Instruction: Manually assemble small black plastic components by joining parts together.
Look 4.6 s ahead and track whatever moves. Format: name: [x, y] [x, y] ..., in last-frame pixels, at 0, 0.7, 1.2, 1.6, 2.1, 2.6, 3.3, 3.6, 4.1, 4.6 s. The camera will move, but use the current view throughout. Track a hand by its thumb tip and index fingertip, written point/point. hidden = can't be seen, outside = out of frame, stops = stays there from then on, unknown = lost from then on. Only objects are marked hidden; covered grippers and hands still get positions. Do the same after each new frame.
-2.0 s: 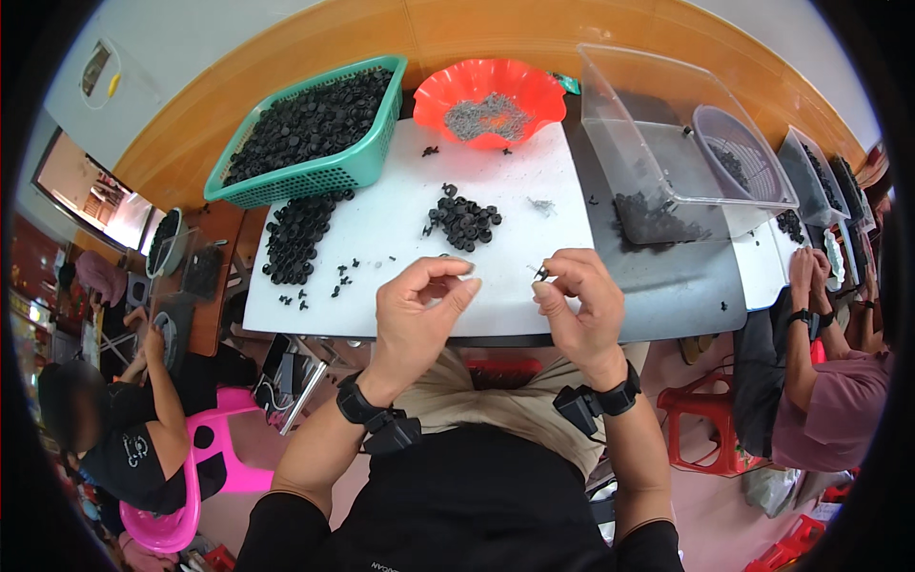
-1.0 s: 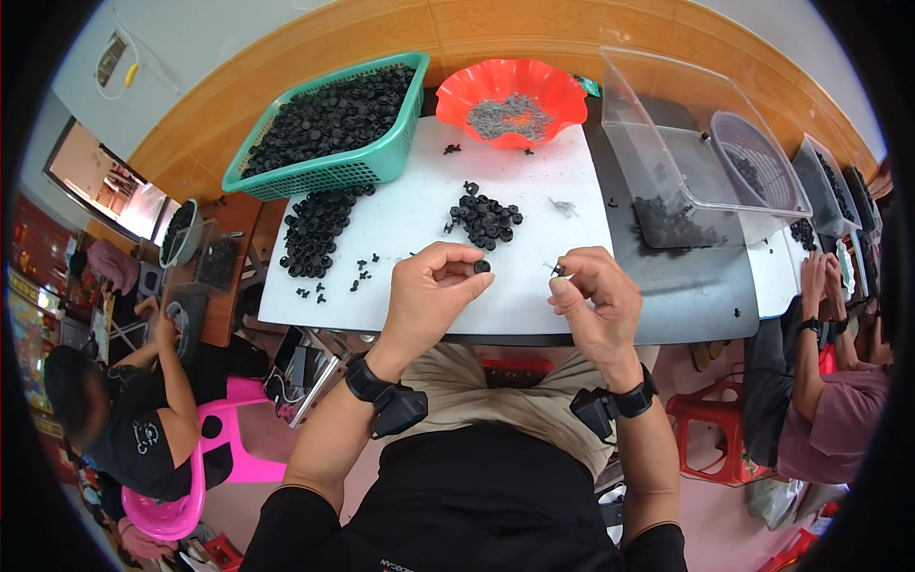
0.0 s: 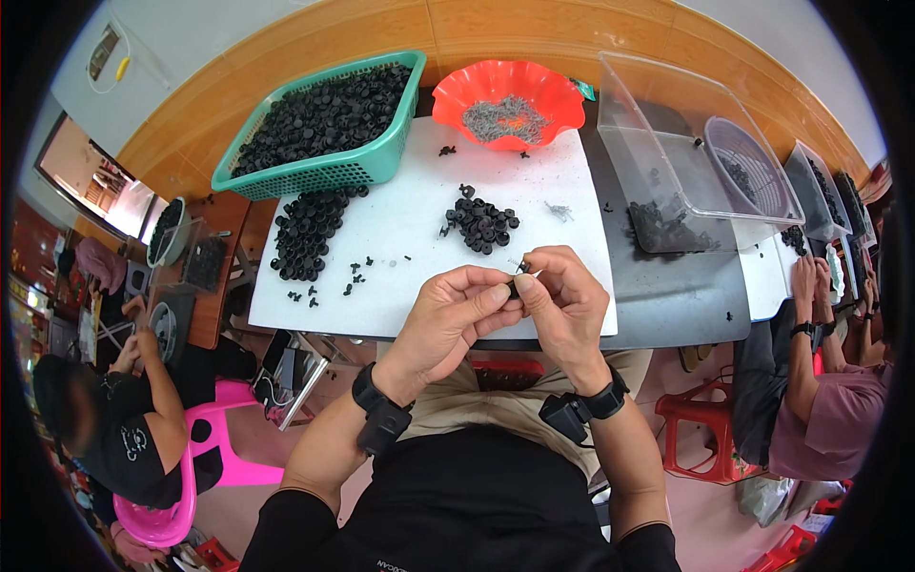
black plastic part with metal pin: [523, 267] [522, 289] [519, 293] [521, 295] [522, 295] [522, 300] stops
left hand: [495, 287]/[511, 278] [482, 287]/[491, 272] [486, 291]/[498, 276] [492, 292]/[501, 278] [496, 295]/[505, 282] [498, 301]/[507, 285] [502, 303]/[511, 289] [502, 303]/[513, 288] [506, 305]/[517, 292] [509, 307]/[518, 295]
right hand: [518, 280]/[523, 262] [524, 301]/[528, 280] [521, 305]/[525, 284] [524, 308]/[526, 287] [527, 307]/[527, 286] [527, 309]/[530, 291] [528, 310]/[533, 293] stops

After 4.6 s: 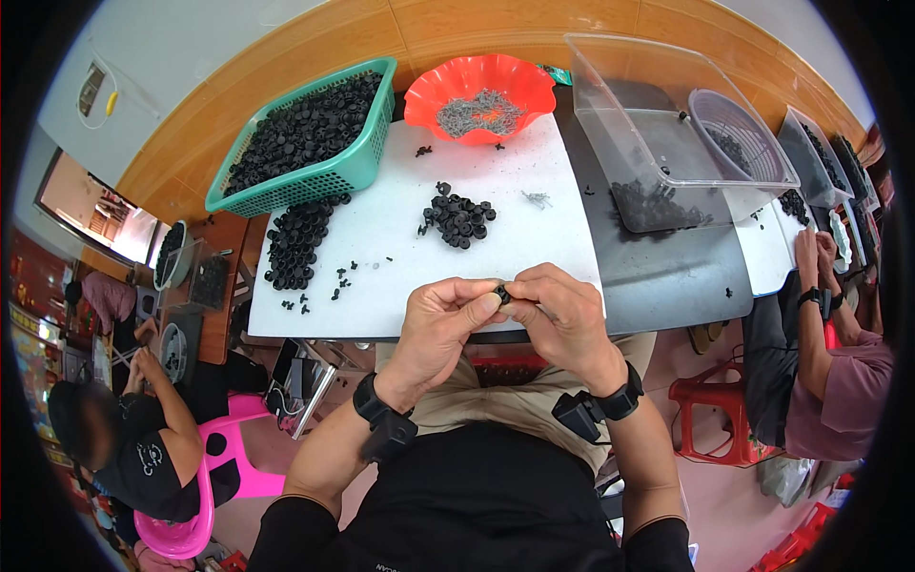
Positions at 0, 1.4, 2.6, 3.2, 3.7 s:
black plastic part with metal pin: [505, 296] [512, 313] [536, 306] [533, 293] hidden
round black plastic cap: [500, 293] [509, 313] [532, 307] [529, 294] hidden
left hand: [489, 300]/[498, 286] [500, 313]/[495, 294] [518, 305]/[519, 289] [470, 280]/[468, 271] [456, 272]/[459, 270]
right hand: [509, 304]/[510, 289] [503, 326]/[502, 301] [520, 314]/[516, 294] [525, 310]/[525, 285] [385, 182]/[384, 154]

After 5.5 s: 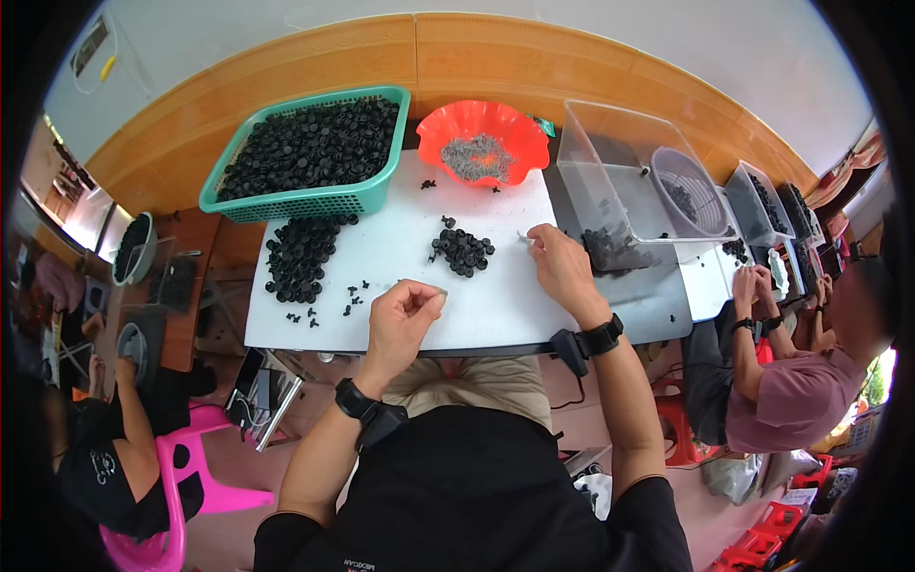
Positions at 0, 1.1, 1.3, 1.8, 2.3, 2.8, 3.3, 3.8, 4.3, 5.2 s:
thin metal pin: hidden [534, 254] [530, 250] [521, 277] [528, 285] [548, 261] stops
left hand: [440, 298]/[437, 297] [446, 298]/[441, 295] [456, 304]/[451, 300] [520, 279]/[518, 275] [521, 279]/[524, 285] [522, 263]/[516, 264] [518, 265]/[517, 257] [452, 261]/[450, 253] [491, 261]/[488, 248] [487, 257]/[487, 251]
right hand: [537, 251]/[535, 236] [543, 256]/[542, 251] [538, 257]/[538, 250] [528, 280]/[526, 274] [535, 288]/[532, 280] [551, 267]/[551, 256] [553, 266]/[552, 255] stops

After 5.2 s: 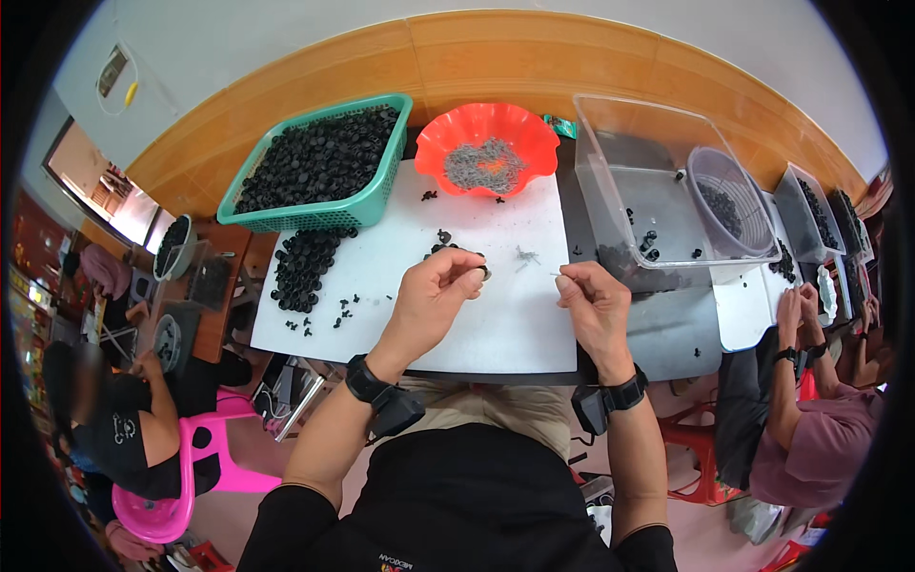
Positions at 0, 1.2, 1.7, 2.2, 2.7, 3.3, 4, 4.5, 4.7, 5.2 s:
thin metal pin: [555, 275] [477, 308] [471, 318] hidden hidden hidden [483, 323] [480, 323] [484, 326] [501, 319]
small black plastic part: [483, 272] [471, 309] [468, 319] [473, 328] [474, 329] [484, 329] [487, 332] [486, 330] [490, 333] [511, 319]
left hand: [477, 275]/[480, 269] [456, 304]/[476, 298] [455, 316]/[474, 305] [458, 329]/[470, 317] [459, 329]/[470, 321] [468, 330]/[478, 318] [468, 333]/[481, 316] [468, 330]/[473, 319] [472, 331]/[477, 321] [465, 313]/[462, 297]
right hand: [558, 280]/[561, 274] [482, 320]/[481, 307] [481, 325]/[480, 316] [484, 334]/[476, 315] [479, 339]/[474, 313] [480, 343]/[474, 311] [482, 344]/[484, 320] [484, 341]/[490, 325] [488, 341]/[492, 324] [506, 331]/[509, 313]

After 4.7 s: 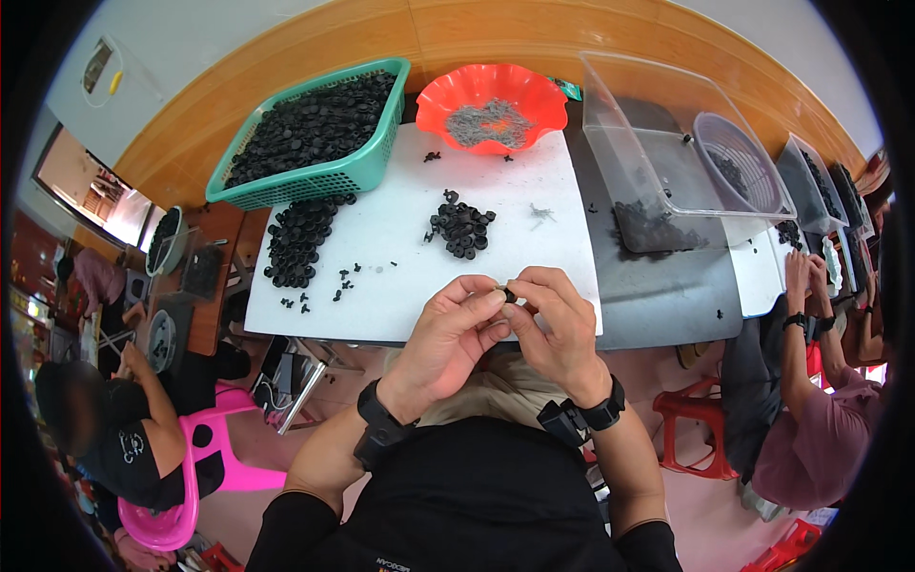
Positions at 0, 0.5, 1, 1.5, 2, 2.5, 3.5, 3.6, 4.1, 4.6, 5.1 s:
thin metal pin: [502, 289] [520, 280] [523, 280] [537, 268] [515, 265] [522, 274] hidden hidden hidden hidden hidden
small black plastic part: [509, 296] [532, 280] [535, 281] [547, 269] [525, 267] [531, 274] [510, 281] [511, 281] [510, 287] [515, 294] [519, 296]
round black plastic cap: hidden hidden hidden [496, 265] [514, 282] [504, 278] [496, 279] [497, 278] [502, 283] [508, 288] [514, 290]
left hand: [490, 295]/[494, 284] [479, 276]/[475, 260] [480, 254]/[476, 243] [500, 277]/[494, 260] [500, 280]/[513, 272] [485, 284]/[488, 273] [476, 281]/[483, 268] [478, 283]/[485, 269] [484, 288]/[492, 275] [492, 294]/[500, 283] [497, 297]/[505, 285]
right hand: [506, 305]/[512, 285] [527, 294]/[529, 273] [531, 292]/[532, 275] [543, 281]/[540, 265] [519, 279]/[524, 259] [526, 285]/[530, 265] [511, 293]/[515, 267] [512, 293]/[515, 268] [512, 298]/[516, 273] [517, 305]/[520, 278] [518, 308]/[526, 283]

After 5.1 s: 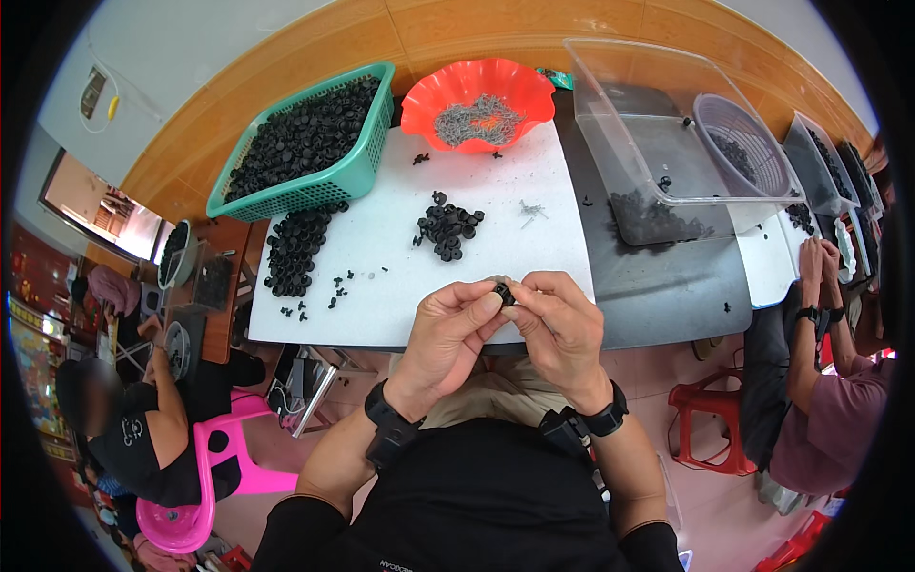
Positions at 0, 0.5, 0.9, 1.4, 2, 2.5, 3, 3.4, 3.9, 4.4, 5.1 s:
small black plastic part: [508, 297] [510, 300] [515, 299] [517, 298] [517, 328] [512, 322] [516, 311] [521, 311] [524, 302] [534, 273] hidden
round black plastic cap: [502, 292] [504, 295] [510, 295] [514, 295] [514, 328] [509, 322] [512, 311] [517, 311] [520, 302] [533, 273] hidden
left hand: [486, 299]/[493, 287] [493, 301]/[499, 289] [498, 302]/[506, 294] [502, 304]/[509, 295] [502, 327]/[500, 305] [499, 320]/[497, 302] [499, 312]/[499, 297] [504, 308]/[507, 298] [507, 304]/[515, 297] [510, 296]/[521, 286] [478, 286]/[502, 264]
right hand: [507, 310]/[512, 284] [513, 309]/[517, 290] [519, 304]/[524, 289] [517, 307]/[523, 295] [506, 336]/[503, 315] [502, 331]/[500, 309] [505, 322]/[501, 304] [508, 320]/[507, 301] [510, 312]/[511, 292] [526, 286]/[527, 265] [366, 154]/[371, 121]

